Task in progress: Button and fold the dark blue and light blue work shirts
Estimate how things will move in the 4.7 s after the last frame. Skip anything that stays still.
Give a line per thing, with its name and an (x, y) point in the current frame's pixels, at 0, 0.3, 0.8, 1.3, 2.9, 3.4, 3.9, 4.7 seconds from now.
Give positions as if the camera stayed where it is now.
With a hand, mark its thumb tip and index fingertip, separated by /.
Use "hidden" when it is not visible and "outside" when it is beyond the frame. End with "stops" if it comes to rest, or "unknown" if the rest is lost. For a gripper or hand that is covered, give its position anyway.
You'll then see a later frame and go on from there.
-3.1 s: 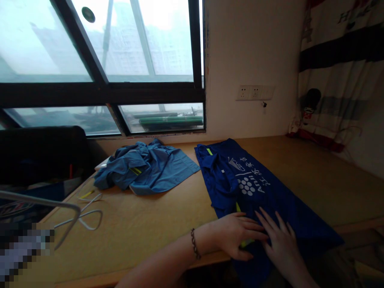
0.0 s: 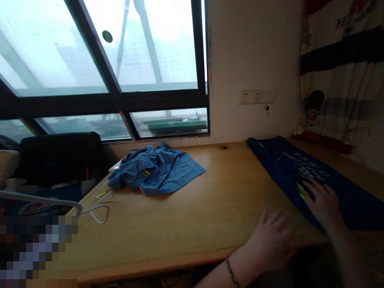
dark blue work shirt with white print: (315, 181) (308, 177) stops
light blue work shirt: (157, 170) (157, 170) (167, 175) (187, 176) (194, 177) (207, 238) (206, 182) (211, 182)
left hand: (301, 254)/(301, 228) (195, 178)/(191, 171) (197, 185)/(191, 186) (190, 177)/(188, 169) (180, 181)/(174, 171) (165, 246)/(170, 247) (184, 155)/(174, 144) (162, 207)/(162, 202)
right hand: (305, 189)/(302, 182) (233, 177)/(227, 174) (218, 187)/(214, 187) (232, 177)/(232, 173) (235, 172)/(234, 171) (249, 239)/(246, 239) (231, 150)/(236, 142) unknown

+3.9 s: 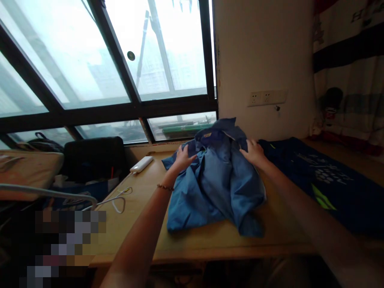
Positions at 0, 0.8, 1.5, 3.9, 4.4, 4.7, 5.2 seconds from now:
light blue work shirt: (216, 180) (221, 180) (223, 186) (223, 203) (226, 203) (218, 192) (213, 198)
left hand: (196, 155)/(186, 146) (176, 201)/(177, 197) (209, 221)/(214, 220) (212, 253)/(215, 240) (216, 193)/(210, 185) (209, 179)/(205, 172) (207, 185)/(201, 178)

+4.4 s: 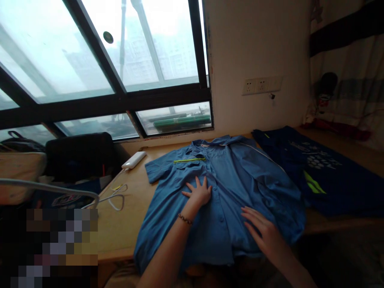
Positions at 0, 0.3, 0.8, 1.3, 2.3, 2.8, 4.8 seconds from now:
light blue work shirt: (220, 196) (211, 185) (207, 191) (207, 194) (201, 195) (198, 196) (216, 199)
left hand: (211, 185)/(205, 178) (204, 172)/(200, 166) (202, 178)/(196, 171) (208, 180)/(206, 169) (228, 204)/(234, 187) (208, 173)/(214, 175) (216, 175)/(209, 167)
right hand: (248, 224)/(240, 215) (261, 217)/(254, 211) (286, 202)/(294, 196) (292, 198)/(289, 196) (283, 195)/(280, 192) (215, 245)/(201, 220) (218, 147)/(218, 149)

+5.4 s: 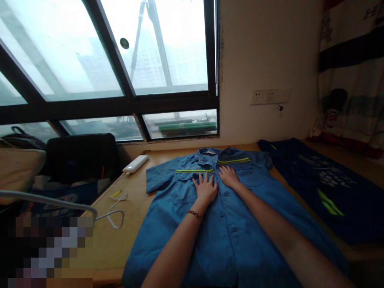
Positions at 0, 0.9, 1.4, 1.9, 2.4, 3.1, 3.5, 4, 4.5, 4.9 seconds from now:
light blue work shirt: (223, 214) (228, 220) (228, 214) stops
left hand: (217, 183)/(214, 175) (226, 189)/(230, 185) (222, 181)/(220, 169) (212, 179)/(212, 177) (210, 169)/(210, 168) (217, 177)/(216, 176) (216, 178)/(214, 173) (216, 179)/(215, 174) (216, 172)/(216, 172) (217, 172)/(216, 172)
right hand: (220, 171)/(220, 167) (228, 159)/(232, 159) (220, 161)/(223, 150) (222, 178)/(224, 169) (219, 184)/(219, 177) unknown

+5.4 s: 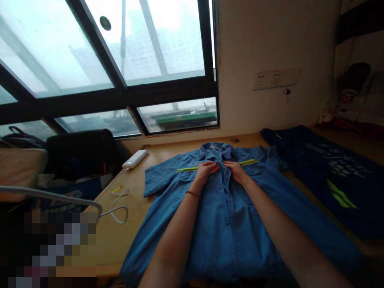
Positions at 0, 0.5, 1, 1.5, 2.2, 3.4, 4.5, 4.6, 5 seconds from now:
left hand: (217, 165)/(217, 164) (220, 166)/(217, 165) (217, 165)/(215, 166) (215, 165)/(212, 164) (214, 166)/(211, 162) (215, 159)/(213, 155) (218, 174)/(216, 175) stops
right hand: (224, 166)/(221, 163) (222, 167)/(220, 165) (221, 168)/(217, 165) (222, 168)/(218, 161) (221, 169)/(217, 162) (221, 184)/(223, 180) (225, 174)/(221, 172) stops

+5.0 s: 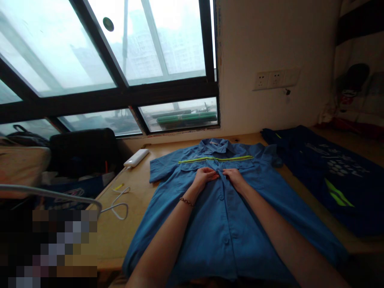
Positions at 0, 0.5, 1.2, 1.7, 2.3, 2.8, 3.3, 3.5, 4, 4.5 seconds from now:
light blue work shirt: (224, 201) (224, 200) (224, 200) (224, 201) (222, 195) stops
left hand: (217, 172)/(215, 172) (218, 171)/(213, 172) (215, 172)/(210, 169) (216, 172)/(210, 168) (214, 163)/(212, 160) (213, 167)/(213, 161) (217, 181)/(216, 180) (218, 180)/(217, 181) (219, 179)/(216, 178) (219, 175)/(216, 178)
right hand: (222, 173)/(219, 173) (222, 173)/(218, 173) (223, 175)/(218, 169) (223, 175)/(218, 169) (222, 185)/(225, 183) (219, 182)/(224, 178) unknown

